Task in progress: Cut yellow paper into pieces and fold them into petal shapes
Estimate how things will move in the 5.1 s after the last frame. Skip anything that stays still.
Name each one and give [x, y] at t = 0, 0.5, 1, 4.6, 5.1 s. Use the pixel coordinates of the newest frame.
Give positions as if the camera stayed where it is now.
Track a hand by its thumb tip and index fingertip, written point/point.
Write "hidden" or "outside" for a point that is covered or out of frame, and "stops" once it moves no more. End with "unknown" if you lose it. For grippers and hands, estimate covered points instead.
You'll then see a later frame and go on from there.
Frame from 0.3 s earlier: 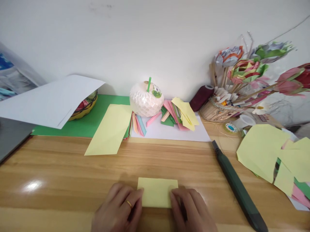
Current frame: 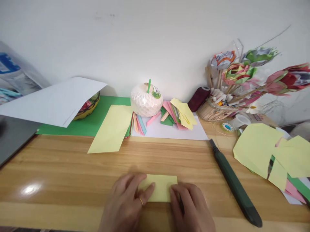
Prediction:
small yellow folded paper: [159, 188] [159, 188] [162, 190] [151, 189] [149, 183]
left hand: [138, 192]/[154, 185] [140, 190]/[154, 186] [154, 207]/[160, 200] [148, 208]/[149, 201] [149, 196]/[159, 172]
right hand: [176, 191]/[172, 189] [156, 231]/[159, 203] outside/[176, 209] unknown

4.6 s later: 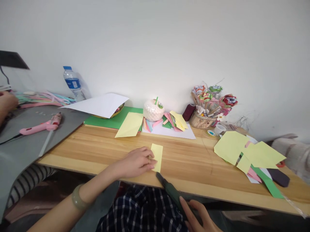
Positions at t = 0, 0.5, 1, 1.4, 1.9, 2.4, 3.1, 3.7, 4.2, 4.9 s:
small yellow folded paper: [156, 157] [154, 158] [154, 158] [154, 158] [154, 158] [155, 162] [193, 112] [192, 120] stops
dark green craft knife: hidden hidden [176, 190] [174, 173] [186, 157] [209, 163] stops
yellow paper sheet: [130, 125] [130, 125] [130, 125] [130, 125] [130, 125] [130, 125] [135, 138] [142, 145] [151, 155] [160, 166]
small peach folded paper piece: hidden hidden hidden hidden hidden hidden [148, 129] [168, 139] [168, 122] [165, 122]
left hand: [154, 165]/[154, 166] [154, 165]/[161, 152] [154, 165]/[161, 151] [154, 166]/[161, 150] [154, 165]/[158, 148] [153, 159]/[159, 150] [127, 155]/[136, 152] [118, 163]/[129, 154] unknown

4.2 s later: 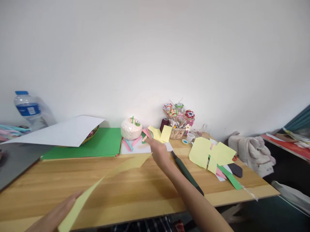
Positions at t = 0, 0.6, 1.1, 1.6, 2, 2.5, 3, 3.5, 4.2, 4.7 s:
yellow paper sheet: [128, 180] [141, 189] [140, 186] [130, 190] [138, 196] [146, 188] [140, 158] [139, 165] stops
right hand: [144, 147]/[144, 141] [165, 137]/[167, 133] unknown

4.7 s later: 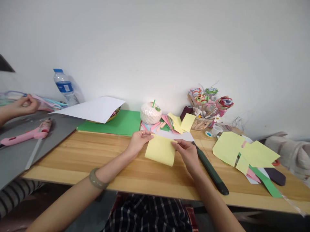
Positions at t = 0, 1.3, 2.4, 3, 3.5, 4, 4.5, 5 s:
yellow paper sheet: [161, 150] [161, 149] [162, 161] [162, 161] [161, 162] [162, 159] [160, 166] [161, 165]
left hand: [156, 136]/[153, 135] [156, 136]/[155, 137] [163, 194]/[164, 178] [162, 194]/[161, 175] [163, 195]/[162, 175] [160, 202]/[162, 176] [161, 201]/[162, 176] [160, 200]/[159, 179]
right hand: [172, 142]/[171, 143] [174, 143]/[172, 144] [176, 182]/[168, 177] [175, 183]/[167, 179] [174, 183]/[168, 180] [160, 167]/[152, 158] [154, 163]/[149, 149] [165, 158]/[160, 145]

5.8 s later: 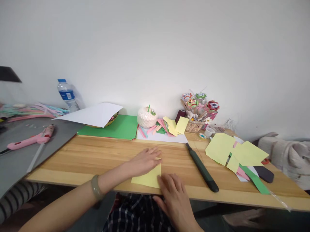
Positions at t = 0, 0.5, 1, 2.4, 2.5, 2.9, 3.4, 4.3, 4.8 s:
dark green craft knife: [202, 168] [202, 168] [194, 159] [172, 197] [172, 197] [172, 195] [172, 186] [170, 169] [201, 154]
yellow paper sheet: [147, 173] [150, 171] [149, 165] [149, 164] [149, 165] hidden hidden [149, 164] [149, 165]
left hand: [158, 167]/[163, 161] [161, 187]/[163, 157] [160, 163]/[164, 152] stops
right hand: [156, 194]/[156, 179] [180, 184]/[175, 171] [195, 165]/[192, 154] [175, 210]/[167, 192] [175, 211]/[168, 192] [174, 206]/[168, 189] [173, 196]/[168, 180] [170, 170]/[167, 160] [198, 154]/[199, 147]

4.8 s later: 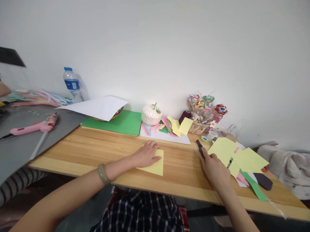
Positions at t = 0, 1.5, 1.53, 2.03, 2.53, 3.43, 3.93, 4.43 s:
yellow paper sheet: [152, 162] [167, 172] [167, 173] [159, 185] [160, 174] [159, 173] [158, 174] [158, 176]
left hand: [160, 158]/[161, 149] [146, 122]/[147, 126] [146, 123]/[147, 126] [145, 208]/[154, 179] [149, 174]/[147, 164] [146, 173]/[150, 173] stops
right hand: [201, 156]/[203, 150] [171, 191]/[169, 172] [172, 191]/[169, 172] [176, 194]/[164, 185] [170, 177]/[174, 162] unknown

